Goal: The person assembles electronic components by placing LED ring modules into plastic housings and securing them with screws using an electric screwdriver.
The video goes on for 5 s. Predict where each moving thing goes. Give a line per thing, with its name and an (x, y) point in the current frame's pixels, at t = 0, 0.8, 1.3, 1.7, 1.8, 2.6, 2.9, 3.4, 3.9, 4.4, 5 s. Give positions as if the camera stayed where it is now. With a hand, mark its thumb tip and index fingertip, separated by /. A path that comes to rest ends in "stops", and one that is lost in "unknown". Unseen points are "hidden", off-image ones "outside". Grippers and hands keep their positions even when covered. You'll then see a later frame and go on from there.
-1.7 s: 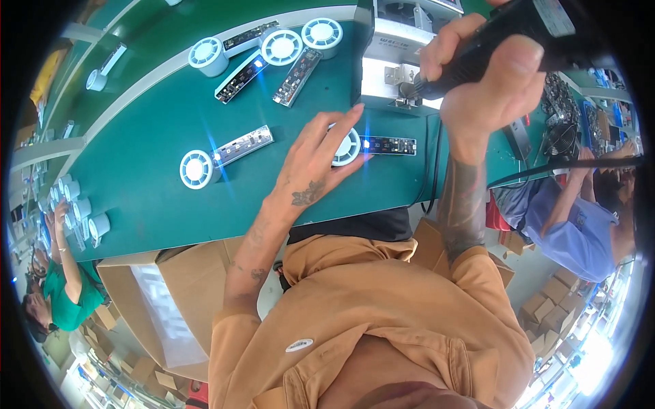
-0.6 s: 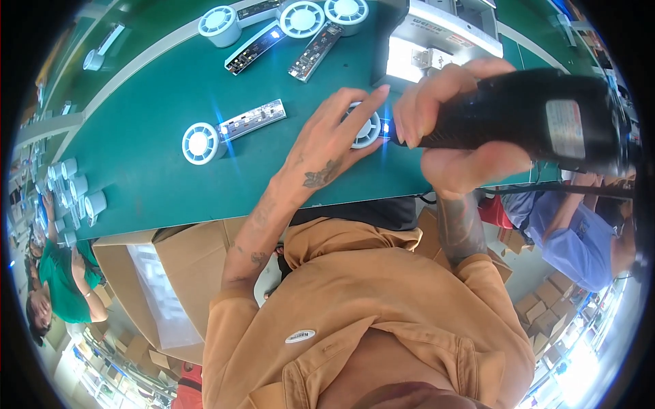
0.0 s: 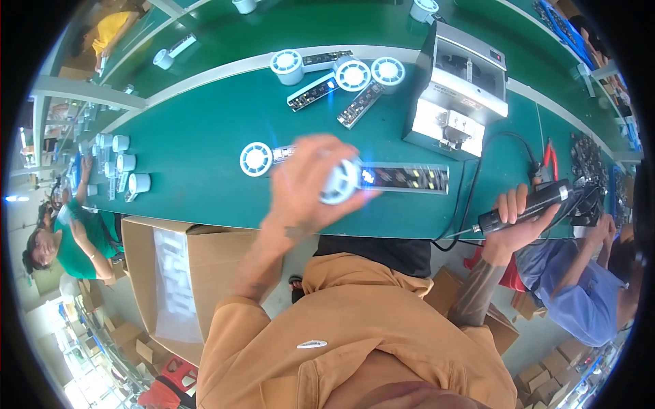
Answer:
black electric screwdriver: (524, 207) (503, 202) (501, 202) (547, 219) (551, 216) (536, 149) (530, 145) (525, 139) (518, 139) (526, 98) (529, 157)
light blue handheld fan housing with circuit board: (368, 178) (276, 31) stops
light blue handheld fan housing with circuit board: (274, 155) (274, 155) (283, 156) (382, 179) (389, 177) stops
left hand: (368, 186)/(353, 151) (265, 33)/(257, 14) (276, 169)/(287, 154) (363, 186)/(381, 177) (371, 185)/(389, 177) (381, 188)/(397, 176) (384, 189)/(402, 178) (383, 194)/(400, 180) (383, 189)/(398, 176) (386, 188)/(400, 178) (385, 190)/(401, 181)
right hand: (557, 208)/(538, 177) (530, 197)/(510, 174) (530, 195)/(510, 173) (583, 241)/(565, 171) (590, 250)/(577, 165) (569, 170)/(525, 94) (557, 163)/(518, 97) (545, 154)/(508, 98) (517, 159)/(494, 110) (557, 128)/(512, 59) (552, 180)/(521, 108)

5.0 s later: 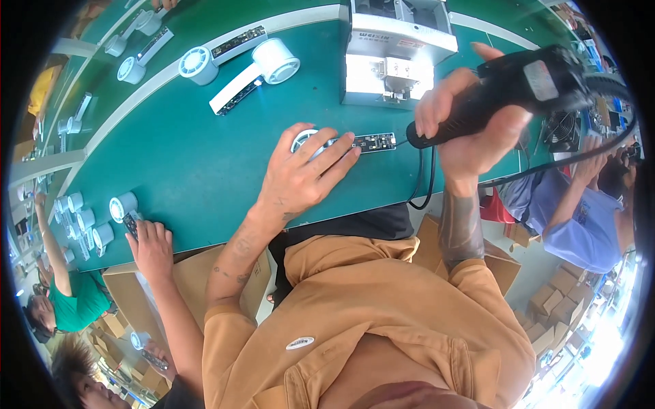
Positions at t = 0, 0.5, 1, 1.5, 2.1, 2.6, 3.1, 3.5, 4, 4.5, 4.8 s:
black electric screwdriver: (499, 95) (502, 111) (503, 153) (479, 11) (426, 61) (432, 101) (512, 117) (483, 125) (465, 142) (566, 131) (494, 21)
light blue handheld fan housing with circuit board: (341, 145) (341, 146) (341, 147) (342, 150) (348, 150) (364, 148) (373, 137) (381, 130) (380, 139) (359, 155) (353, 160)
left hand: (337, 165)/(352, 150) (337, 165)/(352, 151) (337, 165)/(353, 150) (333, 161)/(325, 116) (339, 163)/(331, 111) (353, 161)/(343, 113) (364, 155)/(346, 99) (370, 146)/(350, 94) (368, 131)/(344, 92) (344, 168)/(341, 122) (341, 171)/(338, 128)
right hand: (537, 121)/(475, 38) (537, 143)/(475, 55) (522, 205)/(487, 97) (490, 22)/outside (439, 101)/(369, 9) (484, 139)/(411, 41) (565, 127)/(510, 64) (540, 93)/(498, 87) (526, 134)/(502, 92) (628, 206)/(580, 50) (531, 25)/outside

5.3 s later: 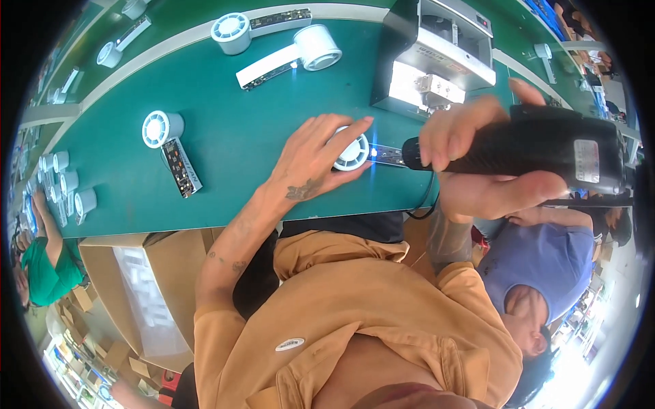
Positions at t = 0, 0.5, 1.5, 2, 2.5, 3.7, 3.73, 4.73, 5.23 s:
black electric screwdriver: (517, 151) (491, 157) (480, 182) (473, 185) (540, 187) (537, 173) (537, 174) (521, 127) (518, 135)
light blue handheld fan housing with circuit board: (372, 152) (373, 155) outside (173, 5) stops
light blue handheld fan housing with circuit board: outside outside outside outside (198, 12) (345, 153) stops
left hand: (358, 162)/(370, 121) (363, 167)/(371, 121) (166, 19)/outside outside (195, 21)/outside (360, 165)/(364, 147) (360, 165)/(363, 147) (355, 165)/(365, 146) (355, 162)/(367, 144)
right hand: (567, 211)/(518, 65) (521, 219)/(466, 73) (516, 179)/(491, 154) (503, 178)/(481, 156) (571, 211)/(561, 146) (574, 233)/(555, 115) (573, 233)/(553, 115) (551, 158)/(500, 74) (529, 167)/(484, 90)

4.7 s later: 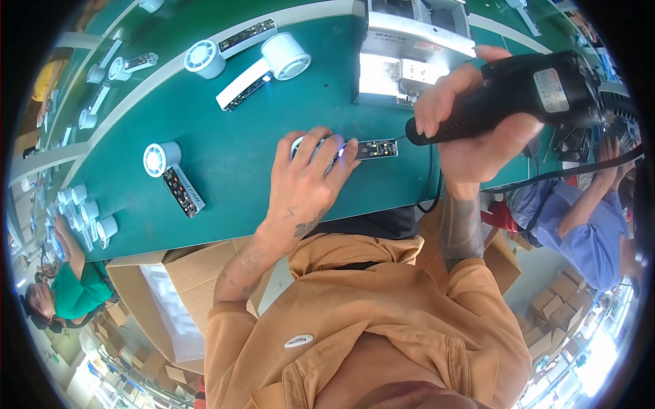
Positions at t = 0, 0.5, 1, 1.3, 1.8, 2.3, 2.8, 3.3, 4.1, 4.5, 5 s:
black electric screwdriver: (507, 100) (502, 110) (503, 39) (526, 91) (514, 109) (517, 122) (516, 132) (559, 115) (457, 58) (434, 46) (546, 128)
light blue handheld fan housing with circuit board: (342, 150) (342, 149) (349, 137) (352, 135) (352, 135) (354, 136) (355, 136) (359, 134) (359, 137) (358, 138) (353, 140)
left hand: (346, 164)/(351, 145) (346, 161)/(353, 142) (356, 151)/(362, 133) stops
right hand: (546, 135)/(474, 41) (517, 150)/(458, 63) (580, 59)/outside (571, 138)/(496, 21) (557, 146)/(492, 50) (560, 161)/(501, 58) (558, 184)/(508, 74) (606, 179)/(547, 42) (463, 77)/(410, 41) (458, 81)/(383, 14) (600, 212)/(566, 68)

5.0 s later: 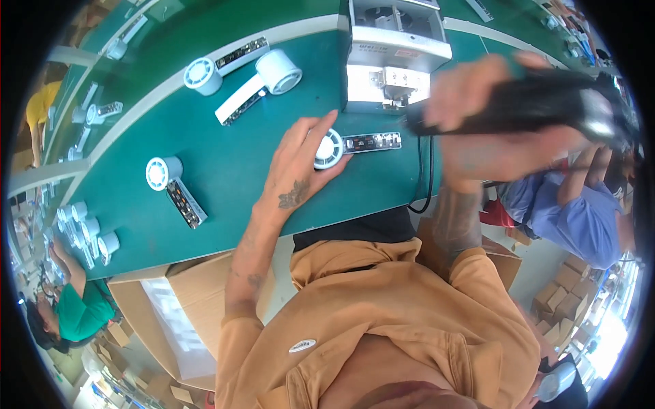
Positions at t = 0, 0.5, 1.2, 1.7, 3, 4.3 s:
black electric screwdriver: (517, 104) (454, 41) (431, 61) (436, 74) (490, 145) (439, 130)
light blue handheld fan housing with circuit board: (348, 145) (354, 144) (351, 145) (348, 144) (299, 149) (225, 13)
left hand: (348, 156)/(343, 113) (352, 154)/(347, 111) (350, 155)/(345, 110) (350, 156)/(344, 110) (304, 145)/(277, 118) (172, 148)/(168, 143)
right hand: (581, 171)/(525, 49) (555, 58)/outside (471, 83)/(380, 15) (475, 96)/(384, 28) (532, 148)/(490, 108) (469, 116)/(433, 108)

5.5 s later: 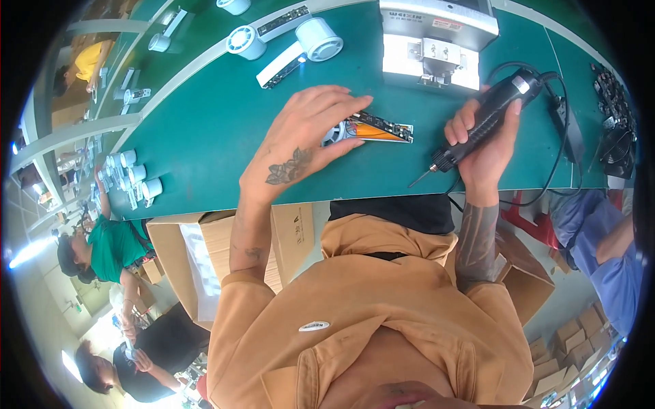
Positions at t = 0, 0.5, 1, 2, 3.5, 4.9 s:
black electric screwdriver: (486, 118) (494, 126) (418, 96) (415, 105) (425, 90) (425, 90)
left hand: (356, 142)/(367, 102) (358, 132)/(362, 81) (362, 134)/(362, 78) (346, 140)/(360, 81) (346, 135)/(350, 108) (359, 137)/(362, 104)
right hand: (519, 105)/(479, 88) (457, 134)/(465, 109) (408, 125)/(418, 96) (399, 137)/(411, 105) (397, 127)/(417, 92) (398, 122)/(418, 105)

